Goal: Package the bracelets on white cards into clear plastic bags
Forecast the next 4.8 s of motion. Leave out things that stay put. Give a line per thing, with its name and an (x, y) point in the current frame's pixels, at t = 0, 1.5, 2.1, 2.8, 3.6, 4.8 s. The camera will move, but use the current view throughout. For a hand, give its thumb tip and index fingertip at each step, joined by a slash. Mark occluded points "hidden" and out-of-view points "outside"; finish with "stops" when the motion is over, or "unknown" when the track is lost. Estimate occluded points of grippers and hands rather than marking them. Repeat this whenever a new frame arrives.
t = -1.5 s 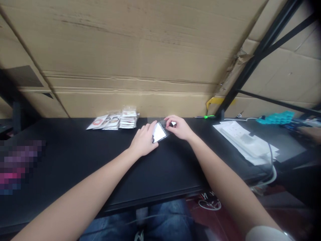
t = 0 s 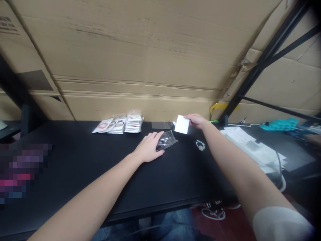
clear plastic bag: (167, 140) (165, 143) (164, 141) (160, 141) (164, 119) (162, 125)
dark bracelet: (164, 142) (167, 144) (168, 142) (196, 136) hidden hidden
left hand: (164, 151)/(164, 132) (163, 148)/(170, 135) (164, 147)/(167, 132) (163, 143)/(161, 146) (167, 121)/(166, 124) (170, 132)/(167, 130)
right hand: (184, 118)/(185, 120) (168, 141)/(171, 145) (170, 140)/(173, 143) (192, 132)/(195, 131) (169, 135)/(170, 129) (171, 133)/(171, 128)

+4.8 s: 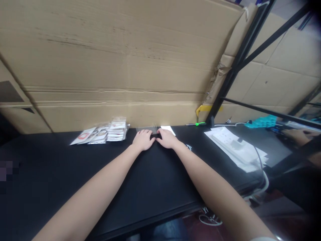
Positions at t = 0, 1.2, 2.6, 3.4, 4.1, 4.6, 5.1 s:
clear plastic bag: hidden (119, 127) (149, 138) (147, 142) (148, 147) (152, 150) (151, 150)
white backing card: hidden (119, 128) (149, 138) (147, 142) (162, 135) (173, 129) (165, 129)
gold bracelet: hidden hidden (149, 137) (145, 145) (147, 149) (150, 151) (150, 151)
left hand: (156, 137)/(153, 135) (121, 132)/(125, 126) (147, 150)/(149, 138) (145, 151)/(147, 132) (147, 153)/(148, 139) (150, 157)/(151, 146) (150, 157)/(150, 146)
right hand: (157, 139)/(158, 133) (162, 136)/(165, 127) (156, 130)/(157, 130) (154, 139)/(152, 140) (165, 131)/(165, 132) (172, 124)/(173, 127) (163, 134)/(170, 125)

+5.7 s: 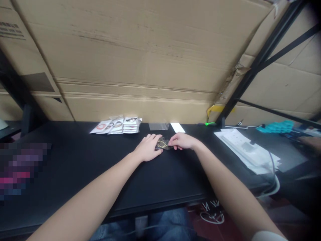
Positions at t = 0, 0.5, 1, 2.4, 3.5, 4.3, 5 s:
clear plastic bag: (162, 143) (163, 143) (163, 128) (157, 125) stops
gold bracelet: (162, 144) (164, 146) (192, 145) stops
clear plastic bag: hidden hidden hidden (135, 121) (162, 134) stops
white backing card: hidden hidden hidden (135, 121) (162, 134) (162, 138) (161, 136)
left hand: (163, 150)/(163, 137) (164, 149)/(167, 137) (161, 134)/(163, 122) (141, 121)/(139, 118) (158, 144)/(159, 124) (159, 145)/(162, 126) (158, 144)/(160, 127)
right hand: (170, 145)/(171, 148) (166, 143)/(168, 147) (193, 142)/(195, 143) (183, 137)/(184, 137) (162, 140)/(164, 125) (166, 136)/(163, 135) (167, 135)/(168, 133)

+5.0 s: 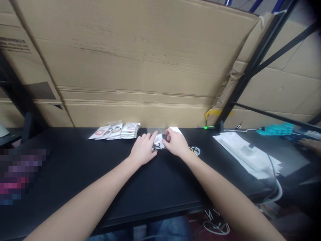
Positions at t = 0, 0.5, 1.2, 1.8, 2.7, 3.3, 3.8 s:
white backing card: (159, 141) (159, 142) (158, 141) (159, 142) (163, 142) (183, 126) (175, 131)
right hand: (165, 140)/(166, 138) (165, 141)/(165, 141) (162, 142)/(164, 143) (165, 142)/(164, 143) (167, 140)/(167, 143) (185, 121)/(184, 121) (173, 133)/(182, 126)

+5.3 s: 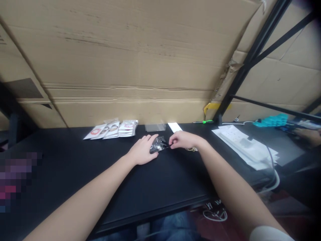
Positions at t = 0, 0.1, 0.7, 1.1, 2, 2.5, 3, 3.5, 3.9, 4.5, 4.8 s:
clear plastic bag: (159, 145) (158, 143) (157, 138) (158, 125) (157, 127) stops
black bracelet: (164, 145) (172, 141) (191, 138) stops
clear plastic bag: hidden hidden hidden hidden hidden (130, 125) (127, 126) (154, 127) (159, 131) (157, 134) (160, 133)
white backing card: hidden hidden hidden hidden hidden (130, 125) (127, 126) (154, 127) (159, 131) (157, 134) (159, 135)
mint green bracelet: hidden hidden hidden hidden hidden hidden hidden (155, 127) (157, 129) (157, 133) (157, 135)
left hand: (157, 152)/(159, 135) (157, 153)/(158, 135) (156, 145)/(157, 128) (158, 132)/(159, 119) (160, 131)/(158, 126) (161, 135)/(159, 124) (125, 129)/(127, 125) (142, 133)/(149, 131) (162, 141)/(157, 123) (159, 145)/(154, 125) (158, 145)/(153, 124)
right hand: (172, 148)/(171, 147) (177, 141)/(176, 140) (190, 134)/(190, 133) (189, 131)/(188, 132) (170, 128)/(171, 126) (191, 138)/(188, 136) (188, 131)/(187, 126) (163, 126)/(161, 123) (160, 131)/(162, 123) (164, 138)/(162, 137) (169, 129)/(169, 131)

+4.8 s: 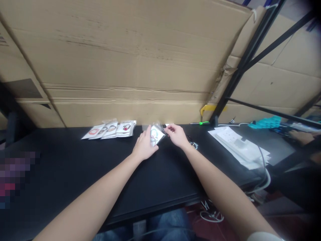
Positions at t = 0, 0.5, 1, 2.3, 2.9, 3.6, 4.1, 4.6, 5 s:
clear plastic bag: (157, 134) (156, 135) (156, 136) (160, 138) (160, 140) (160, 141) (159, 142) (162, 143) (162, 144)
white backing card: (156, 135) (156, 135) (156, 136) (165, 133) (173, 128) (170, 128) (173, 127) stops
mint green bracelet: (154, 135) (155, 135) (155, 136) (159, 138) (159, 140) (159, 141) (159, 142) (185, 132) hidden
pink bracelet: (153, 141) (153, 140) (153, 140) (157, 143) (156, 144) (156, 145) (156, 145) (158, 145) (159, 147)
left hand: (156, 146)/(151, 125) (155, 146)/(153, 126) (154, 146)/(154, 127) (157, 146)/(155, 132) (158, 146)/(156, 132) (158, 147)/(156, 132) (159, 147)/(159, 133) (161, 150)/(158, 133) (161, 151)/(160, 133)
right hand: (166, 130)/(166, 132) (162, 134)/(162, 132) (163, 131)/(162, 135) (169, 133)/(170, 135) (173, 122)/(175, 123) (168, 123)/(171, 121) (160, 142)/(163, 144) (185, 133)/(185, 136) (172, 141)/(168, 143)

